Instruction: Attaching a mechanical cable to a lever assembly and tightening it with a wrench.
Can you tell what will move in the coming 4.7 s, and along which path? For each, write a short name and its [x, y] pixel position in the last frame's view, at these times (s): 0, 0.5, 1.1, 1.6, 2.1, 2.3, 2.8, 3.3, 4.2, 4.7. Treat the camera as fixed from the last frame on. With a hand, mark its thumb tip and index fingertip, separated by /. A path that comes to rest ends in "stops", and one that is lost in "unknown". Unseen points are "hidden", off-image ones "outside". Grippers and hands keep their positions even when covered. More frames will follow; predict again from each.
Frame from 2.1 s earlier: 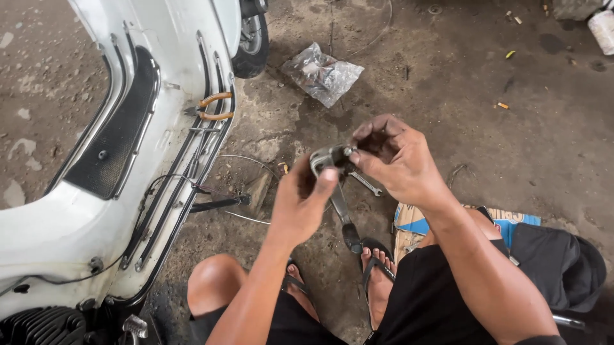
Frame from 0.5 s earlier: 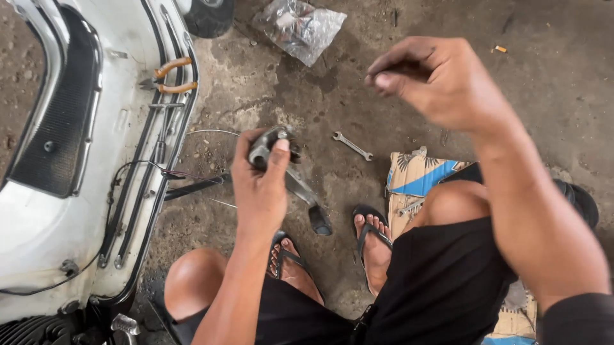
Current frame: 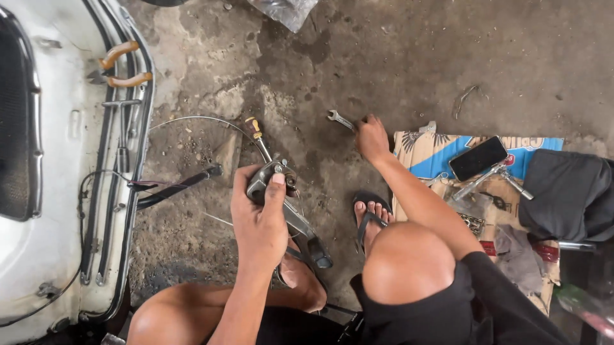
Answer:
metal pedal lever assembly: [287, 204] [304, 199] [290, 223] [271, 235] [263, 245] [268, 240] [276, 242] [273, 243] [278, 226] [267, 219]
silver open-end wrench: [349, 125] [365, 123] [387, 176] [344, 220] [349, 262] [350, 257] [345, 263] [337, 269] [345, 251] [341, 241]
thin steel cable: [224, 221] [237, 230] [211, 284] [199, 300] [193, 302] [196, 297] [201, 288] [201, 291] [210, 283] [205, 285]
left hand: [270, 178]/[270, 176] [298, 169]/[296, 167] [288, 191]/[276, 201] [271, 212]/[274, 205] [265, 222]/[264, 218] [266, 221]/[266, 216] [272, 220]/[278, 211] [264, 217]/[269, 215] [277, 209]/[278, 203] [277, 216]/[274, 206]
right hand: [357, 130]/[358, 127] [361, 130]/[368, 122] [369, 215]/[365, 182] [284, 227]/[290, 213] [285, 234]/[274, 234] [294, 230]/[294, 223] [297, 230]/[296, 230] [289, 236]/[278, 236] [299, 221]/[292, 215] [299, 214]/[303, 203]

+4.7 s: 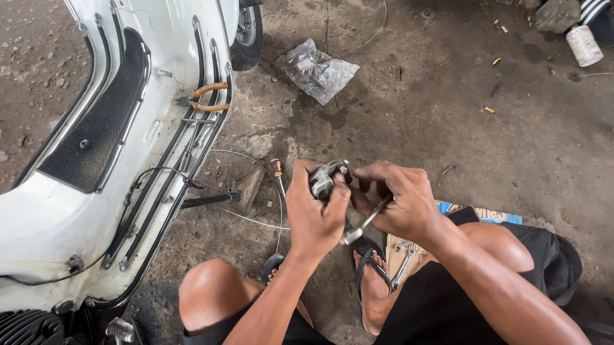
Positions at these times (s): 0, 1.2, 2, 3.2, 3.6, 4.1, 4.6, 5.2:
silver open-end wrench: [371, 217] [361, 212] [357, 218] [350, 212] [350, 211] [351, 210] [347, 215] [334, 209]
thin steel cable: [273, 226] [272, 216] [273, 217] [274, 220] [274, 220] [275, 217] [274, 216] [277, 206]
left hand: [338, 181]/[334, 177] [338, 178]/[330, 181] [343, 179]/[333, 181] [342, 176]/[331, 179] [340, 177]/[332, 180] [341, 174]/[332, 176] [340, 174]/[330, 175] [331, 174]/[321, 172]
right hand: [348, 187]/[358, 172] [352, 186]/[358, 172] [350, 186]/[352, 171] [357, 196]/[355, 175] [356, 193]/[357, 177] [356, 190]/[357, 174] [353, 187]/[349, 175] [356, 174]/[346, 166]

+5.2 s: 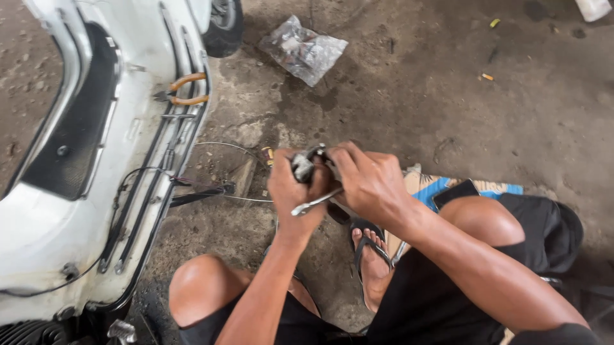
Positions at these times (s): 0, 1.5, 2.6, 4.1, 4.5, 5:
metal pedal lever assembly: [307, 167] [306, 155] [306, 176] [298, 179] [290, 196] [295, 198]
silver open-end wrench: [319, 199] [316, 174] [334, 206] [331, 192] [338, 176] [332, 174]
thin steel cable: [261, 200] [241, 192] [250, 216] [247, 220] [231, 231] [232, 232]
left hand: [315, 162]/[304, 161] [316, 159]/[299, 152] [298, 171]/[296, 167] [298, 176]/[294, 170] [293, 172]/[289, 169] [291, 171]/[289, 170]
right hand: [339, 161]/[329, 154] [329, 160]/[333, 152] [328, 173]/[321, 167] [317, 186]/[320, 169] [344, 171]/[336, 169] [340, 172]/[336, 171]

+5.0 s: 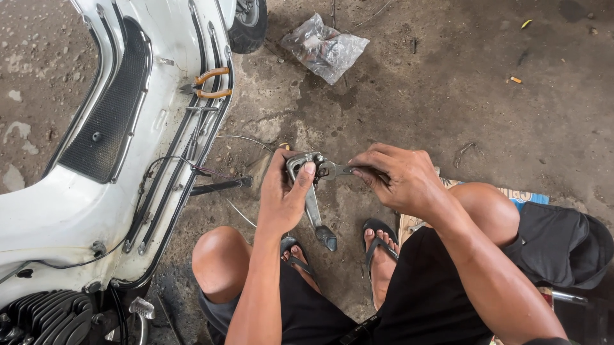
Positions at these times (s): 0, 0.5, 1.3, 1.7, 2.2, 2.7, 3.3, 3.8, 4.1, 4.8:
metal pedal lever assembly: [311, 192] [310, 183] [309, 201] [313, 205] [313, 202] [316, 195] [318, 194] [304, 192] [307, 195] [316, 200]
silver open-end wrench: [349, 170] [329, 185] [349, 182] [353, 187] [351, 186] [350, 184] [349, 192] [346, 188] [347, 189] [346, 196]
thin steel cable: [248, 220] [253, 214] [233, 225] [234, 226] [237, 226] [239, 227] [242, 229] [243, 227] [237, 232] [244, 233]
left hand: [309, 165]/[307, 165] [302, 159]/[299, 154] [319, 174]/[312, 175] [322, 180]/[317, 183] [325, 174]/[320, 179] [322, 170]/[327, 176] [325, 175]/[328, 193] [295, 156]/[318, 172] [305, 168]/[318, 189] [317, 171]/[320, 199]
right hand: [356, 168]/[353, 167] [336, 189]/[328, 185] [358, 182]/[353, 180] [360, 186]/[358, 186] [355, 187]/[351, 184] [352, 187]/[360, 187] [346, 198]/[362, 205] [342, 200]/[348, 199] [349, 196]/[357, 196] [341, 195]/[352, 209]

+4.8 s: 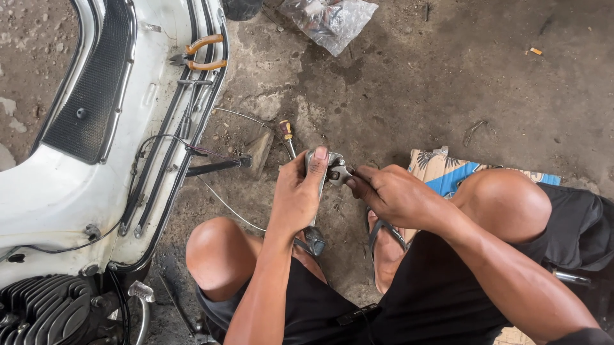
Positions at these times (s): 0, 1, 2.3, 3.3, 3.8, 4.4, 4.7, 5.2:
metal pedal lever assembly: [320, 184] [308, 179] [329, 178] [318, 179] [321, 177] [329, 178] [333, 175] [318, 172]
thin steel cable: [243, 219] [235, 216] [269, 211] [244, 217] [254, 210] [270, 207] [274, 202] [258, 218]
left hand: [322, 152]/[324, 182] [306, 149]/[312, 176] [319, 154]/[331, 173] [322, 151]/[320, 183] [319, 152]/[322, 181] [319, 157]/[334, 175] [323, 156]/[334, 175] [310, 144]/[319, 169]
right hand: [348, 178]/[359, 193] [349, 179]/[354, 194] [349, 180]/[338, 208] [349, 176]/[354, 194] [346, 184]/[347, 202] [349, 181]/[338, 212] [347, 180]/[339, 210] [351, 168]/[355, 191]

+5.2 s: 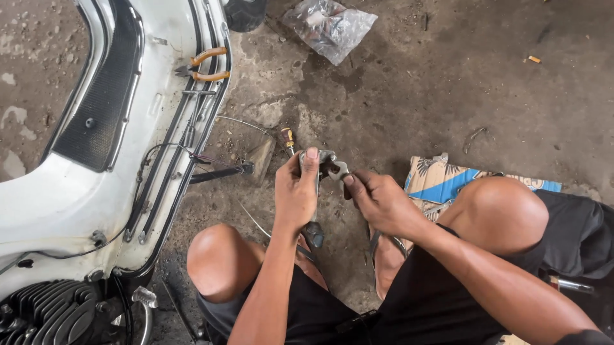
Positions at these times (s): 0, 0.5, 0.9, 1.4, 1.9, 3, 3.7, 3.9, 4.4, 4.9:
metal pedal lever assembly: [317, 180] [321, 185] [320, 190] [327, 194] [332, 190] [323, 189] [335, 196] [339, 195] [334, 192] [321, 188]
silver open-end wrench: [348, 179] [350, 185] [344, 196] [346, 197] [346, 195] [349, 189] [354, 199] [355, 199] [350, 195] [352, 192]
thin steel cable: [258, 225] [251, 222] [257, 217] [268, 214] [273, 211] [258, 229] [272, 219] [275, 218] [280, 217] [262, 233]
left hand: [309, 153]/[317, 177] [321, 158]/[322, 186] [322, 168]/[324, 195] [322, 168]/[331, 194] [324, 170]/[333, 187] [326, 162]/[326, 192] [336, 171]/[337, 196] [337, 170]/[342, 191] [326, 170]/[335, 187] [315, 163]/[322, 187]
right hand: [349, 176]/[352, 199] [348, 184]/[355, 205] [346, 199]/[346, 221] [348, 194]/[342, 226] [346, 195]/[338, 223] [351, 192]/[356, 212] [356, 196]/[351, 228] [358, 191]/[351, 226] [351, 191]/[342, 222] [354, 190]/[355, 212]

